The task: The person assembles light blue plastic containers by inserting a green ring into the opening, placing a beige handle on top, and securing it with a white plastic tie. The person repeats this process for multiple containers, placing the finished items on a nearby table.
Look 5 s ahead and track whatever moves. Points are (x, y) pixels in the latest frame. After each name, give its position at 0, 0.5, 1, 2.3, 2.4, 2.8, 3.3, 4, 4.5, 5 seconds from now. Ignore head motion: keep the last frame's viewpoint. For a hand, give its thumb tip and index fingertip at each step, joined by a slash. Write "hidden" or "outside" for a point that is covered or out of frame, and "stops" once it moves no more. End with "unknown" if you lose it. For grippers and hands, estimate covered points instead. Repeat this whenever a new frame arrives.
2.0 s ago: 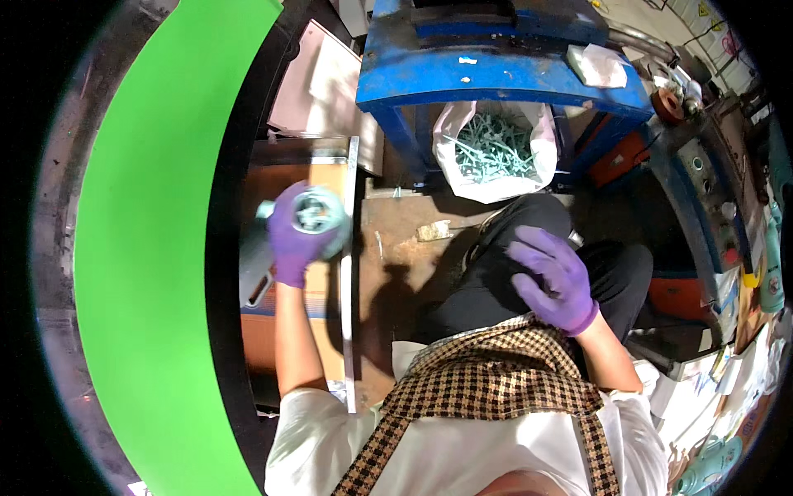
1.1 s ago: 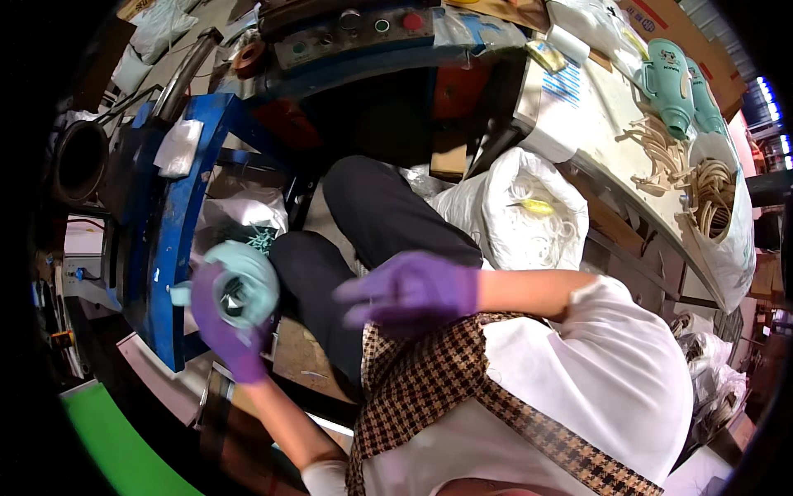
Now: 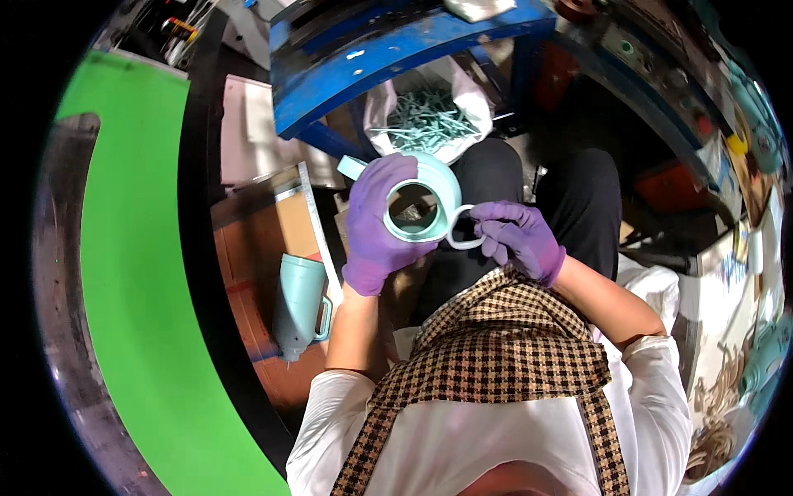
light blue plastic container: (419, 196) (404, 197) (367, 186) (531, 170) (530, 170) (519, 171) (546, 176) (475, 174) outside outside
white plastic ring: (466, 227) (475, 203) hidden hidden hidden hidden hidden hidden hidden hidden
blue and white sticker: hidden hidden hidden hidden hidden (725, 257) (596, 149) (507, 104) hidden hidden
left hand: (438, 223)/(419, 172) (439, 219)/(413, 166) (458, 209)/(455, 164) (498, 285)/(522, 291) (498, 280)/(523, 288) (494, 290)/(518, 290) (520, 295)/(549, 292) (439, 290)/(376, 233) outside outside
right hand: (486, 226)/(472, 213) (479, 236)/(480, 215) (445, 228)/(442, 217) (716, 262)/(721, 259) (714, 263)/(720, 259) (716, 262)/(720, 265) (611, 144)/(609, 146) (530, 74)/(537, 54) (582, 160)/(585, 132) unknown

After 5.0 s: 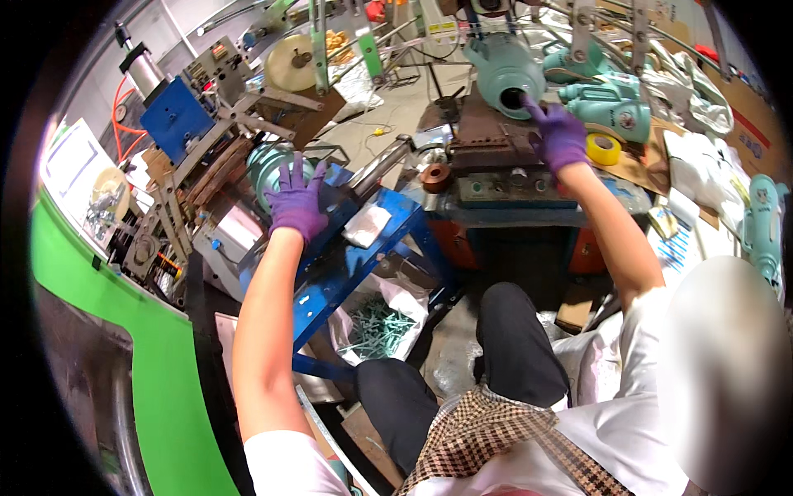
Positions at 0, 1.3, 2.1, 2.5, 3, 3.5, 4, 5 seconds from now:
light blue plastic container: (278, 174) (274, 236) (274, 236) (274, 236) (274, 236) (274, 236) (285, 179) (526, 74)
light blue plastic container: (507, 72) (447, 354) (443, 361) (433, 378) (449, 369) (441, 376) (644, 266) (769, 235)
beige curved handle: hidden hidden (423, 230) (350, 373) (342, 290) (369, 288) (676, 269) (784, 230)
left hand: (320, 217)/(324, 162) (405, 270)/(416, 269) (390, 288)/(418, 273) (392, 308)/(401, 305) (379, 323)/(402, 308) (411, 328)/(410, 315) (352, 216)/(366, 178) (535, 114)/(496, 111)
right hand: (539, 130)/(526, 97) (762, 333)/(762, 336) (480, 263)/(465, 261) (430, 364)/(421, 345) (473, 267)/(440, 258) (471, 243)/(429, 270) (720, 280)/(720, 262) (656, 264)/(672, 246)

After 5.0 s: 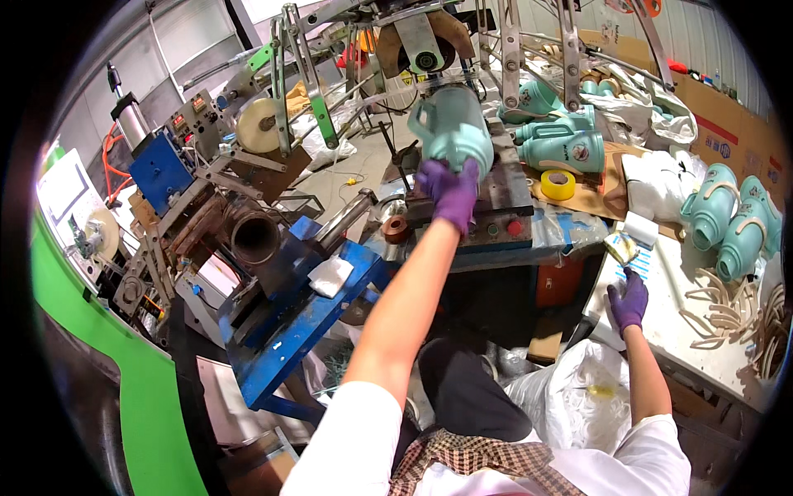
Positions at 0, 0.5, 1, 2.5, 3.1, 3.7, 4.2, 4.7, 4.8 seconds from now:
light blue plastic container: (454, 129) (413, 135) hidden hidden hidden hidden hidden hidden hidden
light blue plastic container: (279, 486) (279, 486) outside (344, 383) (335, 392) (275, 407) (264, 467) (341, 363) (397, 375)
light blue plastic sprue: hidden hidden outside (339, 397) hidden hidden hidden hidden hidden
left hand: (474, 163)/(438, 164) (478, 144)/(478, 142) outside (351, 408)/(315, 373) (334, 424)/(268, 394) (367, 425)/(314, 378) (380, 413)/(342, 376) (405, 433)/(413, 412) (429, 456)/(449, 445)
right hand: (614, 288)/(630, 268) (623, 280)/(631, 263) (610, 256)/(613, 237) (448, 444)/(431, 425) (601, 384)/(605, 380) (357, 423)/(343, 417) (397, 394)/(393, 394) (473, 404)/(457, 399) (570, 346)/(569, 335)

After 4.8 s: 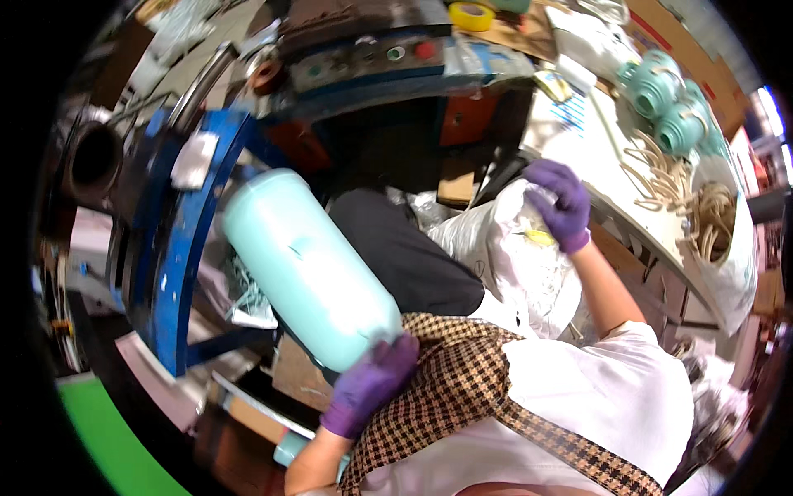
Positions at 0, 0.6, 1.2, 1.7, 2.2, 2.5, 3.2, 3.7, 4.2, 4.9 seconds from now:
light blue plastic container: hidden outside outside outside outside outside outside (316, 234) (346, 287) (331, 291)
light blue plastic container: (312, 270) (316, 269) (319, 265) (287, 289) (225, 315) (85, 165) (69, 263) stops
beige curved handle: hidden hidden hidden hidden hidden hidden hidden hidden (645, 191) outside
blue and white sticker: hidden (567, 126) (482, 134) hidden hidden hidden hidden hidden hidden hidden
left hand: (384, 357)/(403, 337) (383, 352)/(404, 335) (409, 340)/(414, 322) (400, 354)/(418, 335) (277, 417)/(230, 414) (151, 208)/(125, 167) (236, 168)/(214, 104) (247, 319)/(196, 198) (253, 193)/(273, 186) (243, 216)/(263, 191)
right hand: (526, 193)/(526, 179) (567, 136)/(569, 127) (486, 127)/(483, 118) (287, 222)/(266, 168) (263, 184)/(261, 147) (314, 269)/(301, 262) outside (487, 329)/(489, 295) (660, 191)/(657, 199) (517, 90)/(472, 75)

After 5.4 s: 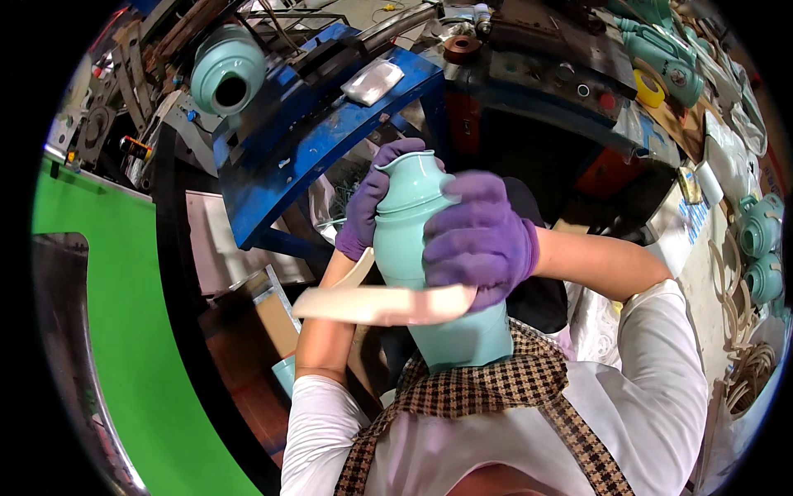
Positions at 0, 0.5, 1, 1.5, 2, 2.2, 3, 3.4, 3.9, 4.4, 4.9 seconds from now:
light blue plastic container: (436, 267) (441, 263) (523, 238) (750, 243) (788, 246) stops
light blue plastic container: (229, 71) (229, 71) (229, 71) (276, 62) outside outside hidden hidden hidden hidden hidden
light blue plastic container: (285, 374) (285, 374) (285, 374) (285, 374) (285, 374) (285, 374) (285, 374) (295, 402) (223, 371) (300, 321) (505, 259)
beige curved handle: (372, 305) (331, 122) (571, 316) (757, 263) hidden hidden hidden hidden hidden hidden hidden
light blue plastic sprue: hidden hidden hidden hidden hidden hidden hidden hidden (272, 364) (359, 312) (369, 290)
left hand: (383, 168)/(420, 139) (388, 223)/(409, 193) (454, 180)/(482, 140) (269, 167)/(224, 151) (585, 43)/(538, 18) outside (336, 357)/(332, 354) (328, 444)/(334, 423) (292, 358)/(255, 353) (377, 320)/(343, 284) (435, 301)/(436, 275)
right hand: (447, 274)/(438, 252) (495, 140)/(443, 134) (598, 147)/(556, 122) (734, 317)/(735, 297) (723, 227)/(727, 212) (686, 297)/(692, 285) (723, 183)/(739, 179) (585, 121)/(582, 91) (447, 280)/(419, 270) (382, 345)/(356, 321) (420, 317)/(425, 313)

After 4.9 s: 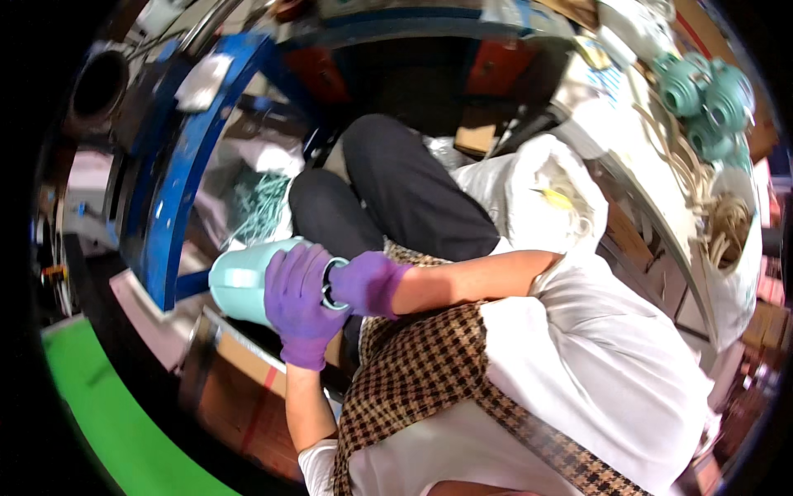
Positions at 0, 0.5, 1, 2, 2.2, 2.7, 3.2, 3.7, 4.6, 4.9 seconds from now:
light blue plastic container: (263, 280) (271, 251) (248, 251) (217, 256) (225, 244) (233, 217) (217, 215) (238, 232) (185, 301) (189, 292)
yellow-handled tool: (556, 198) (554, 202) (588, 176) hidden hidden hidden (571, 209) (548, 206) hidden hidden
light blue plastic sprue: (271, 302) (266, 275) (263, 261) hidden hidden hidden hidden hidden hidden hidden
left hand: (341, 280)/(327, 255) (297, 272)/(259, 237) (299, 261)/(256, 228) (331, 215)/(317, 178) (339, 216)/(334, 187) (355, 212)/(355, 174) (205, 244)/(157, 222) (247, 260)/(193, 229) (292, 215)/(260, 185) (313, 211)/(276, 183)
right hand: (341, 298)/(345, 292) (556, 214)/(566, 188) (588, 186)/(599, 160) (368, 220)/(350, 196) (360, 210)/(353, 194) (357, 205)/(369, 191) (553, 224)/(556, 207) (560, 223)/(571, 225) (312, 209)/(291, 211) (320, 203)/(309, 208)

